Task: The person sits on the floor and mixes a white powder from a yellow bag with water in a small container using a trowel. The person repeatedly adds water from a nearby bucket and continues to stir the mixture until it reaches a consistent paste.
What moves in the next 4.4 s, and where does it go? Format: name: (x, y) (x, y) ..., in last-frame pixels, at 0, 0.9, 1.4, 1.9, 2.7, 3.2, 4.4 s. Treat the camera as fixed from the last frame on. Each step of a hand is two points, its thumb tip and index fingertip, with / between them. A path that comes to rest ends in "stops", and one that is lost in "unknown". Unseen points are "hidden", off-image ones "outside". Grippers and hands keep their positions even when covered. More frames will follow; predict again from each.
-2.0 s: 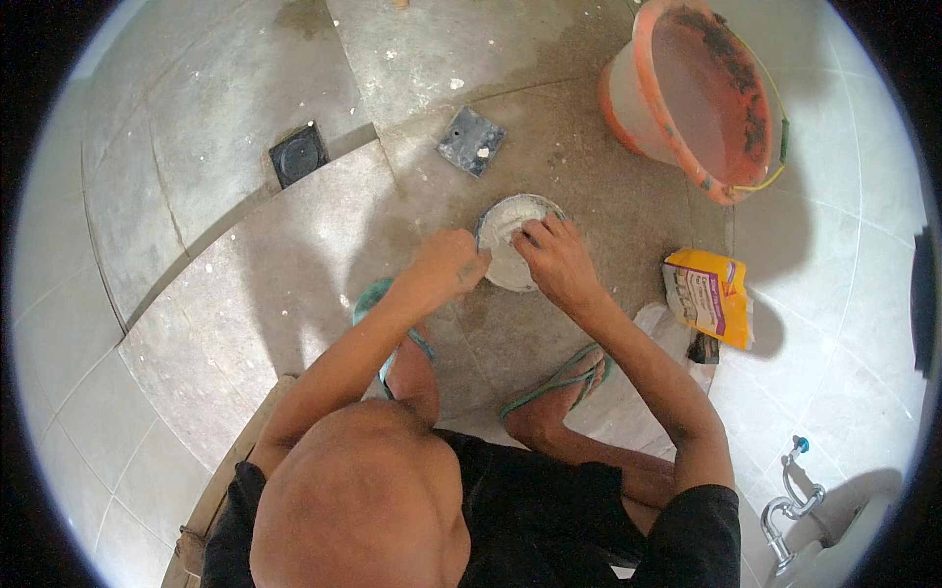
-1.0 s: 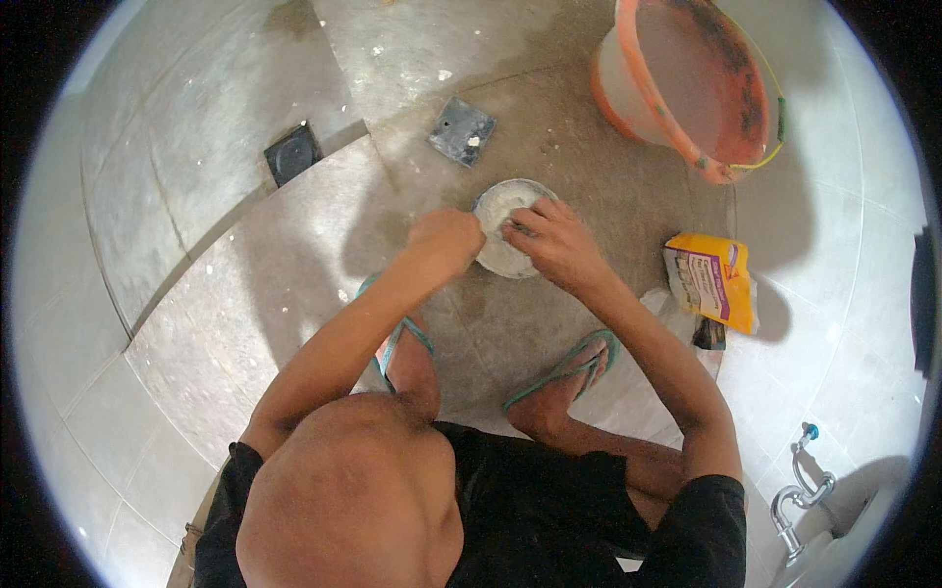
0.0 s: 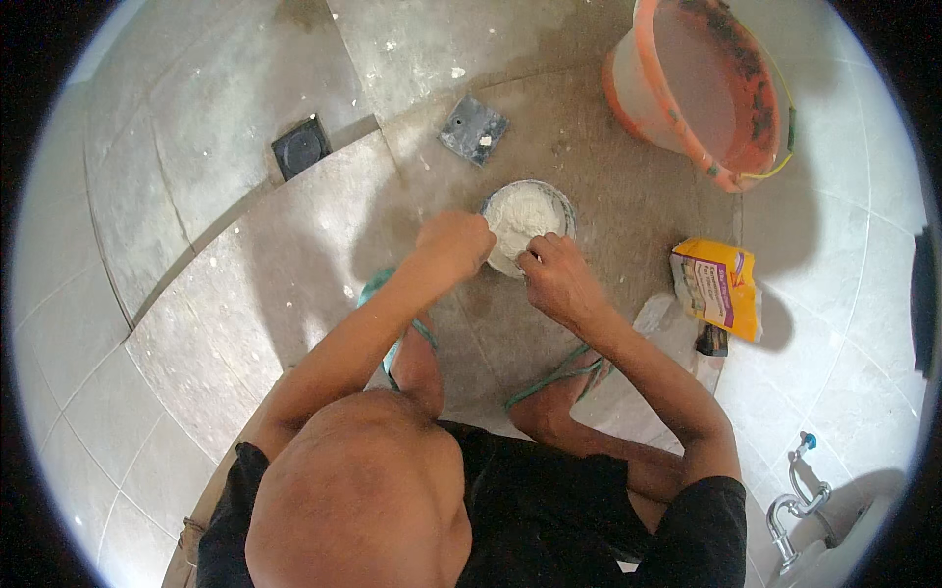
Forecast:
small metal mixing trowel: (525, 253) (534, 233) (533, 238) (537, 224) (533, 229) (522, 230) (535, 234)
left hand: (473, 248)/(471, 246) (477, 248)/(468, 249) (471, 250)/(471, 247) (471, 245)/(471, 243) (488, 234)/(467, 240) (490, 236)/(466, 243) (489, 246)/(474, 248)
right hand: (535, 262)/(529, 254) (545, 242)/(541, 230) (543, 250)/(534, 240) (541, 238)/(532, 229) (545, 247)/(535, 237) (529, 245)/(521, 237) (547, 247)/(540, 234)

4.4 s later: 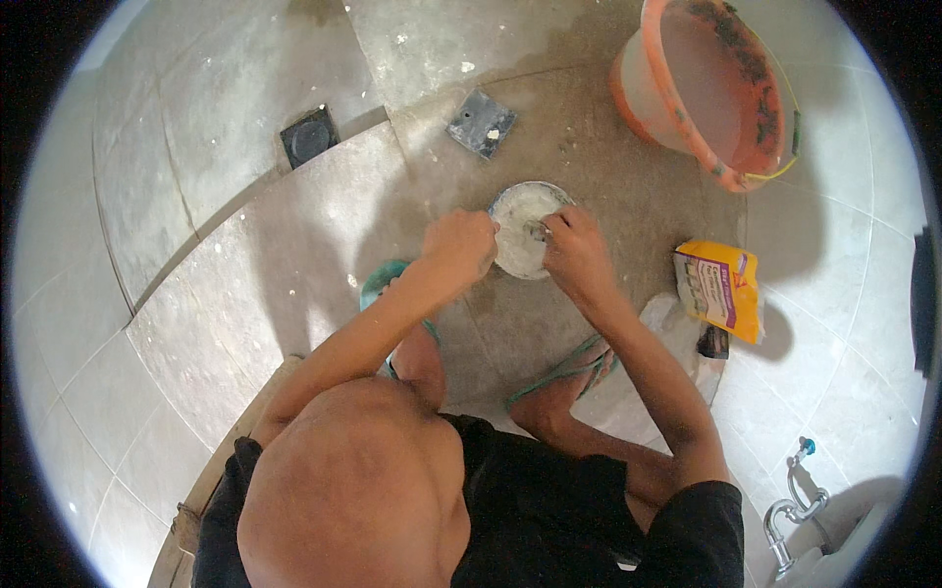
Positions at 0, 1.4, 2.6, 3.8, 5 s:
small metal mixing trowel: (540, 229) (537, 207) (527, 228) (531, 230) (533, 210)
left hand: (494, 239)/(479, 241) (489, 229)/(479, 231) (494, 224)/(475, 221) (494, 223)/(474, 227) (489, 231)/(478, 229)
right hand: (552, 242)/(545, 229) (544, 222)/(537, 210) (535, 257)/(529, 248) (546, 235)/(542, 223) (536, 221)/(537, 211)

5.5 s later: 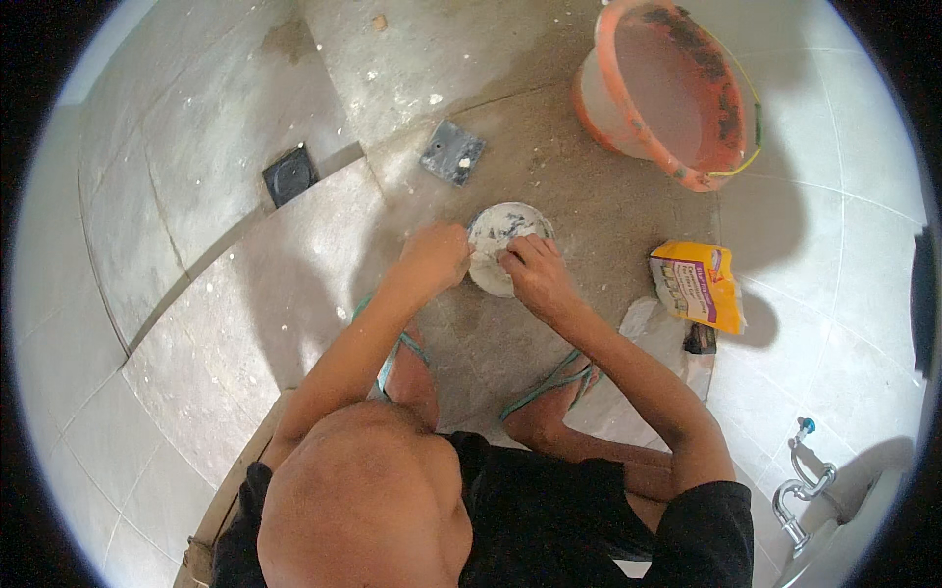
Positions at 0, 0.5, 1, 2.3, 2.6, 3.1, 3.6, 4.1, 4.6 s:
small round container of white paste: (509, 248) (526, 230) stops
small metal mixing trowel: (502, 256) (572, 225) (664, 186) (536, 212) (525, 210) (525, 210) (499, 208) (526, 217) (500, 207)
left hand: (463, 254)/(451, 254) (486, 219)/(469, 227) (497, 210)/(473, 218) (501, 212)/(477, 222) (497, 212)/(475, 222) (486, 226)/(473, 220) (485, 224)/(483, 201) stops
right hand: (512, 275)/(501, 259) (656, 138)/(655, 137) (685, 191)/(679, 190) (545, 213)/(545, 197) (538, 226)/(538, 218) (522, 223)/(520, 207) (523, 235)/(512, 218) (532, 232)/(525, 216) (511, 229)/(509, 216)

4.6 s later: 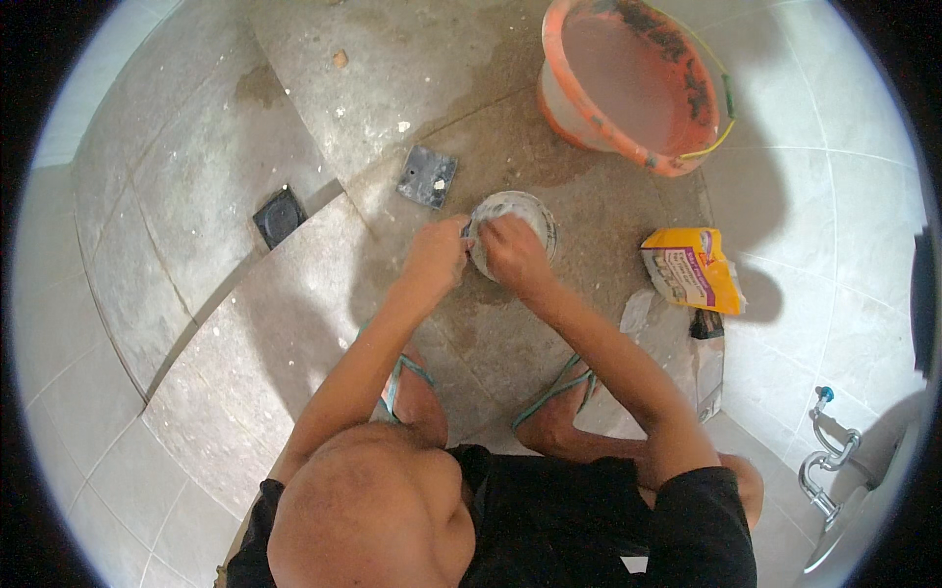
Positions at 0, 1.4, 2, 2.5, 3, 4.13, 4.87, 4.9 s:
small round container of white paste: (512, 237) (514, 237) (515, 238) (503, 260) (503, 257) (512, 259) stops
small metal mixing trowel: (481, 222) (529, 235) (514, 250) (511, 253) (489, 255) (497, 269) (491, 240) (490, 247)
left hand: (468, 245)/(466, 226) (478, 239)/(482, 193) (479, 223)/(494, 197) (492, 219)/(499, 205) (473, 287)/(459, 294) (471, 286)/(463, 285) (465, 280)/(467, 252) (465, 280)/(467, 252)
right hand: (495, 242)/(492, 229) (538, 240)/(536, 234) (526, 272)/(515, 262) (524, 268)/(509, 258) (502, 267)/(489, 258) (508, 296)/(492, 285) (511, 261)/(497, 243) (510, 263)/(497, 245)

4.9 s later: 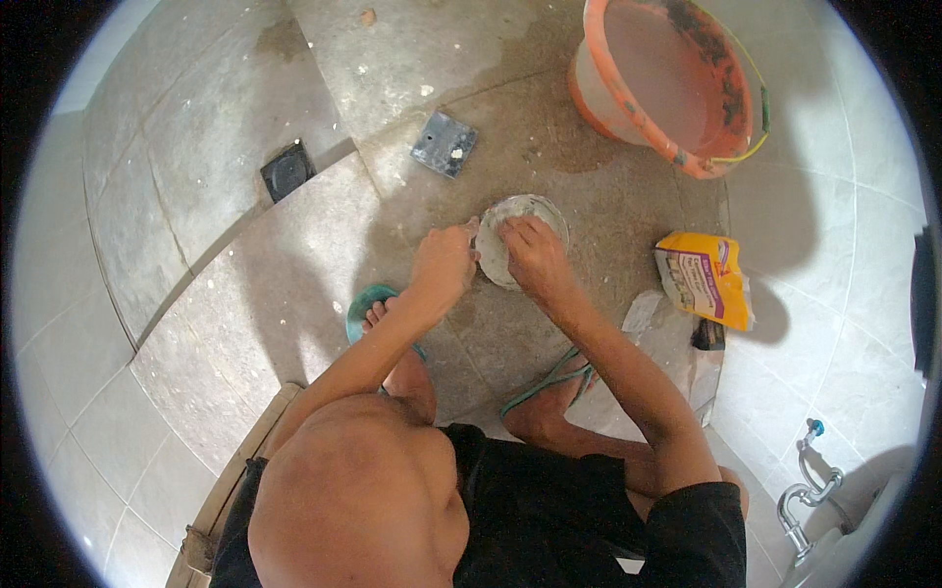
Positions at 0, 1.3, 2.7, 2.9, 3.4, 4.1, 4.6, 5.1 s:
small metal mixing trowel: (502, 225) (492, 249) (489, 248) (521, 217) (512, 230) (491, 223) (502, 243) (496, 229)
right hand: (520, 244)/(509, 223) (506, 253)/(497, 241) (509, 258)/(495, 242) (530, 238)/(522, 222) (520, 238)/(512, 219) (511, 257)/(499, 242) stops

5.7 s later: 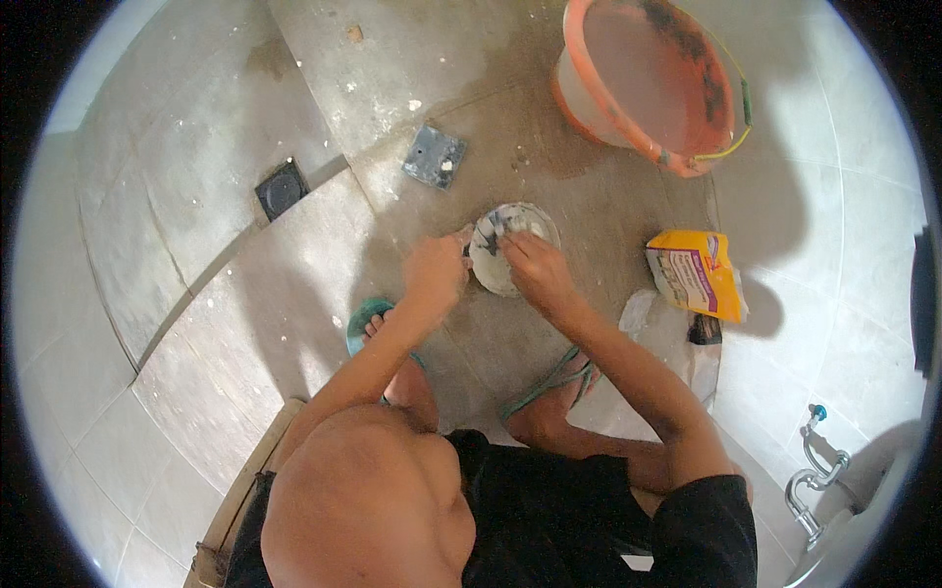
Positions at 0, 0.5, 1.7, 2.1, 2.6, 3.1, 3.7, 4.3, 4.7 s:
small round container of white paste: (514, 248) (513, 249) (508, 256) (516, 258) (514, 258) (519, 262) (527, 249) (501, 239) (510, 230)
small metal mixing trowel: (505, 235) (503, 227) (521, 248) (517, 229) (501, 230) (536, 254) (547, 245) (527, 225) (542, 222)
left hand: (463, 264)/(470, 230) (465, 265)/(466, 223) (498, 217)/(495, 216) (488, 235)/(483, 233) (485, 241)/(471, 238) (490, 240)/(483, 236) (489, 265)/(479, 205) (489, 291)/(458, 260) (509, 191)/(509, 173)
right hand: (515, 255)/(505, 236) (514, 248)/(508, 228) (519, 257)/(520, 238) (516, 253)/(519, 232) (513, 254)/(504, 241) (545, 259)/(544, 247) (551, 259)/(552, 248) (532, 237)/(532, 227) (545, 232)/(542, 224)

